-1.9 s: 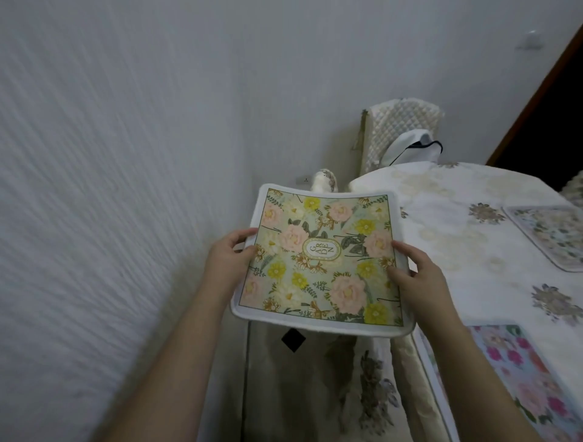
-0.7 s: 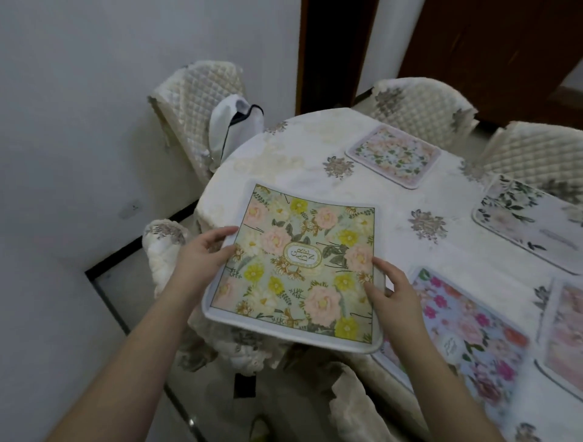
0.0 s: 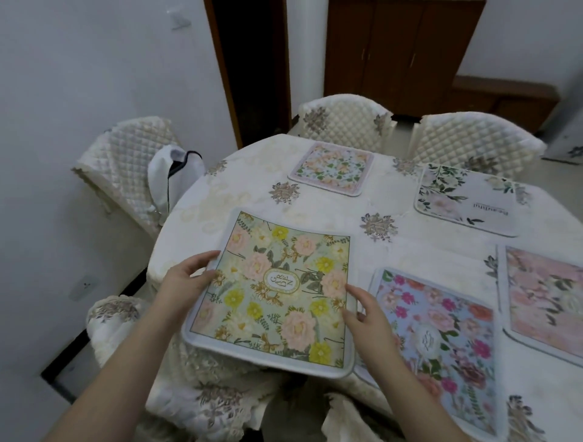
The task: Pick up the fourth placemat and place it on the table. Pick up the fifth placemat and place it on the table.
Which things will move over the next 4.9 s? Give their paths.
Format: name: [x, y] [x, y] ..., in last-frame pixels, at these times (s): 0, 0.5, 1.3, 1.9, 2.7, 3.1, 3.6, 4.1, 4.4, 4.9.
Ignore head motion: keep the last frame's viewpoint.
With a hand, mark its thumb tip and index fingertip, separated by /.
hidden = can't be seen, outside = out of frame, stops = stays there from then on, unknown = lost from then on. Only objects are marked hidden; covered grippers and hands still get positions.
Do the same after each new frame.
green and yellow floral placemat: [281, 283] [283, 270] [280, 282] [280, 281] [289, 275] stops
left hand: [216, 268]/[220, 250] [226, 244]/[232, 232] [234, 259]/[237, 252] [234, 252]/[235, 250] [275, 244]/[281, 231] [257, 242]/[258, 228] [257, 278]/[263, 261] [244, 276]/[248, 256] [267, 275]/[271, 262] [322, 300]/[325, 288]
right hand: [344, 306]/[342, 285] [328, 298]/[329, 278] [316, 299]/[320, 284] [314, 296]/[327, 283] [307, 259]/[320, 247] [314, 263]/[329, 254] [275, 291]/[288, 276] [296, 299]/[313, 287] [298, 300]/[316, 287] [345, 330]/[367, 317]

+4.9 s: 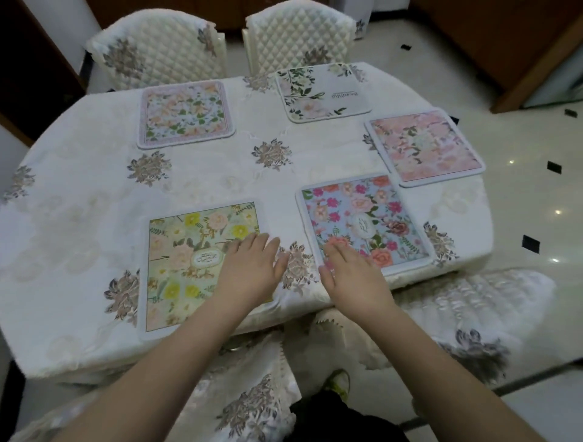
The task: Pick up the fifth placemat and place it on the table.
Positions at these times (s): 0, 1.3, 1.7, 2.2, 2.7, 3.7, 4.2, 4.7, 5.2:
left hand: [285, 253]/[274, 240] [512, 238]/[503, 208] [579, 227]/[557, 199] [552, 203]/[531, 177] outside/[572, 159] outside/[568, 127] [516, 138]/[494, 123] [472, 130]/[457, 114] [424, 146]/[408, 136]
right hand: [321, 263]/[327, 240] [541, 258]/[550, 234] outside outside/[578, 190] outside outside [549, 133]/[532, 117] [501, 126]/[485, 113] [470, 137]/[459, 123]

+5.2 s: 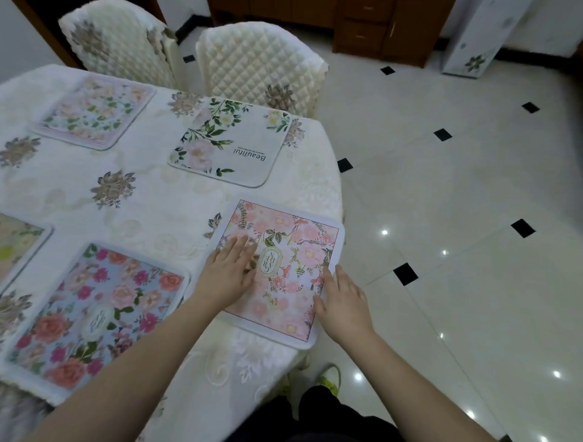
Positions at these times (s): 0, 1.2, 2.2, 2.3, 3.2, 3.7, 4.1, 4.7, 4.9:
pink floral placemat: [271, 263] [297, 271] [501, 263] [501, 257] [455, 136] [457, 86] [433, 62] [381, 18] [373, 8]
left hand: [252, 268]/[251, 243] [236, 257]/[246, 247] [427, 230]/[432, 217] [430, 224]/[431, 211] [390, 113]/[390, 108] [402, 70]/[401, 67] [386, 48]/[384, 45] [338, 11]/[336, 7] [332, 3]/outside
right hand: [316, 292]/[328, 263] [367, 299]/[364, 272] outside outside [540, 140]/[537, 136] [531, 81]/[529, 77] [496, 50]/[494, 47] outside outside

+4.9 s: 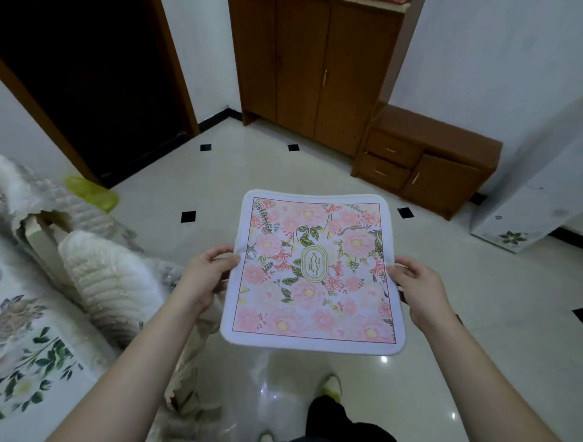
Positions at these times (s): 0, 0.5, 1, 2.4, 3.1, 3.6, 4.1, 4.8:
pink floral placemat: [314, 264] [301, 194] [230, 163] [96, 104] [19, 95] outside outside outside
left hand: [238, 259]/[238, 251] [238, 196]/[236, 192] [173, 177]/[170, 175] [49, 127]/[45, 126] outside outside outside outside
right hand: [390, 267]/[388, 260] [357, 188]/[355, 183] [279, 150]/[276, 145] [130, 83]/[127, 80] [55, 73]/[51, 72] [17, 66]/[13, 66] outside outside

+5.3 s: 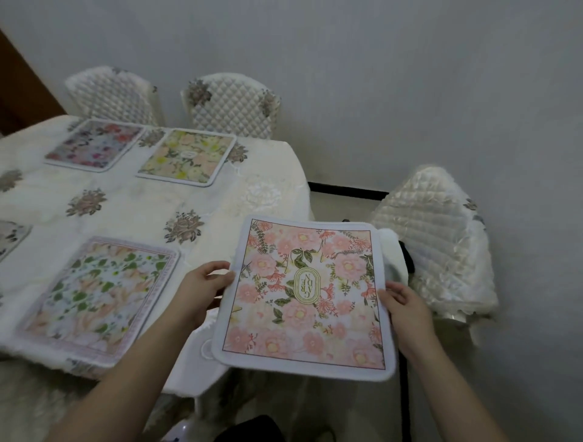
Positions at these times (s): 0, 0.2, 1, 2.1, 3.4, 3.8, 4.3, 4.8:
pink floral placemat: [306, 287] [292, 275] [257, 237] [251, 222] [249, 225] stops
left hand: [233, 273]/[232, 266] [221, 272]/[219, 266] [203, 264]/[202, 264] [233, 267]/[228, 268] [225, 269]/[216, 276] [222, 241]/[211, 235] [227, 236]/[209, 232] [209, 246]/[185, 243]
right hand: [379, 291]/[380, 285] [359, 268]/[360, 262] [300, 206]/[300, 204] [264, 186]/[261, 186] [263, 190]/[259, 188] [240, 208]/[231, 204] [222, 226]/[211, 219] [229, 200]/[224, 188]

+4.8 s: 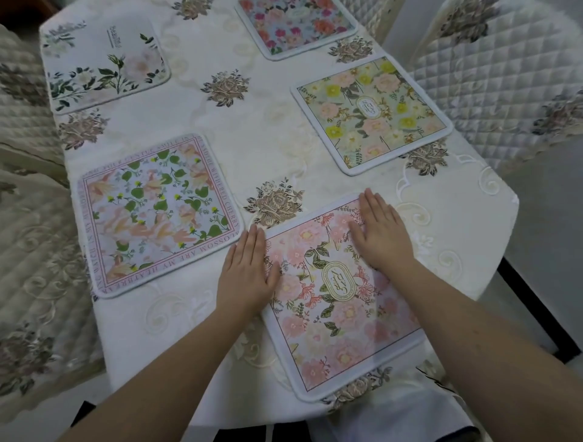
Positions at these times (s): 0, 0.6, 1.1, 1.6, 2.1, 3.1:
left hand: [275, 261]/[258, 229] [289, 268]/[278, 238] [297, 275]/[290, 245] [308, 325]/[299, 286] [344, 347]/[328, 306] [278, 321]/[277, 281]
right hand: [352, 220]/[363, 195] [321, 230]/[323, 204] [348, 251]/[351, 226] [388, 282]/[394, 251] [357, 304]/[362, 273] [398, 296]/[416, 269]

